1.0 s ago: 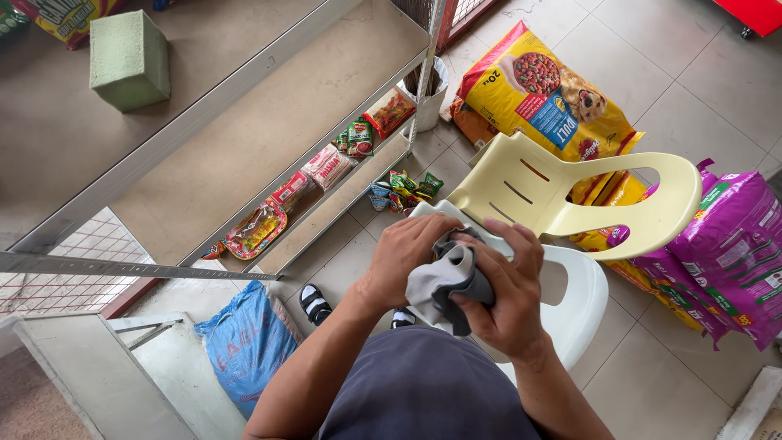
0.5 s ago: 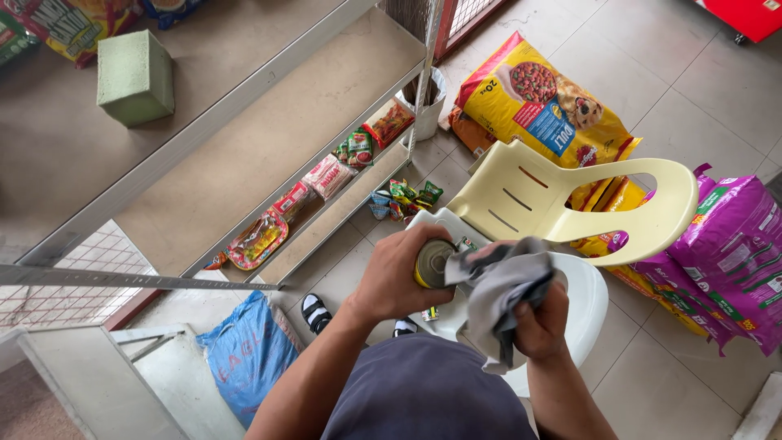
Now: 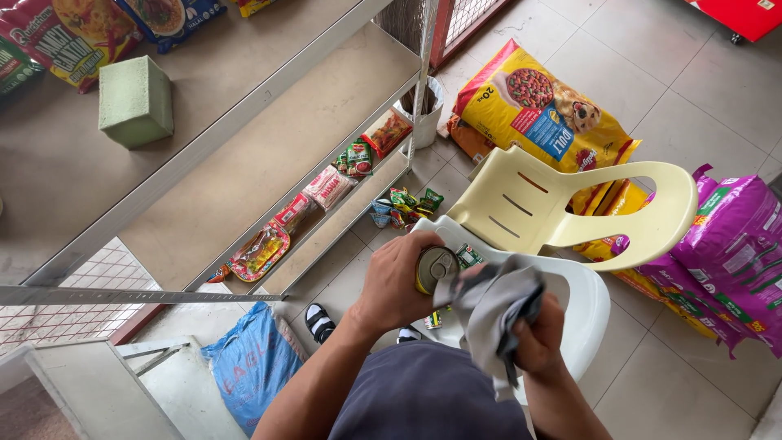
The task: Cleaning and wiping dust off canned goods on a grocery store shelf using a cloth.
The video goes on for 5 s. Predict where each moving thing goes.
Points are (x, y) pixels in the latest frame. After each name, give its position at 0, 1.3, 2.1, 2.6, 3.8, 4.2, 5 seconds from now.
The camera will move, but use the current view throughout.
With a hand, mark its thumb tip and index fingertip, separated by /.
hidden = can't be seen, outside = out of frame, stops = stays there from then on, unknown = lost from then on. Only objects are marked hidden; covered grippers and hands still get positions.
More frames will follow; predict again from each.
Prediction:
grey cleaning cloth: (499, 310) (433, 297) (455, 274) (454, 255) (459, 261) (466, 261) (451, 275)
yellow and red Argentina food can: (436, 271) (424, 255) (415, 257) (404, 251) (417, 254) stops
left hand: (455, 292)/(441, 243) (410, 226)/(440, 235) (395, 226)/(430, 228) (376, 224)/(412, 220) (391, 225)/(429, 224) (386, 224)/(415, 225) (395, 221)/(424, 226)
right hand: (506, 326)/(489, 296) (424, 303)/(456, 251) (437, 284)/(453, 241) (433, 262)/(444, 228) (448, 263)/(460, 222) (445, 275)/(462, 228) (431, 293)/(444, 238)

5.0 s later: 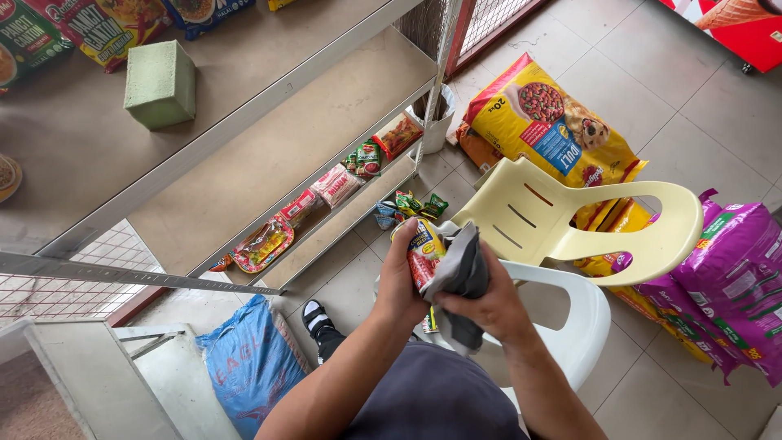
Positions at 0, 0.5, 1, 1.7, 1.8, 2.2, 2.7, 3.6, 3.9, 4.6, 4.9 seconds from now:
grey cleaning cloth: (459, 279) (468, 268) (454, 269) (477, 219) (435, 203) (349, 218) (307, 211) (400, 232) (344, 247) (432, 235) (410, 259)
yellow and red Argentina food can: (425, 255) (420, 254) (409, 253) (394, 229) (390, 228) (351, 215) (351, 225) (350, 245) (363, 227) (393, 275) (398, 241)
left hand: (407, 222)/(435, 229) (398, 221)/(431, 225) (386, 219)/(417, 224) (368, 184)/(414, 208) (372, 182)/(413, 204) (353, 173)/(385, 202) (354, 189)/(377, 212) (357, 213)/(369, 214) (343, 206)/(387, 217) (384, 241)/(406, 232) (372, 235)/(403, 225)
right hand: (438, 295)/(454, 241) (448, 281)/(457, 237) (433, 287)/(440, 244) (484, 218)/(487, 191) (427, 218)/(450, 185) (332, 240)/(354, 195) (294, 225)/(318, 189) (391, 222)/(409, 205) (325, 254)/(365, 192) (411, 238)/(435, 201) (393, 262)/(414, 215)

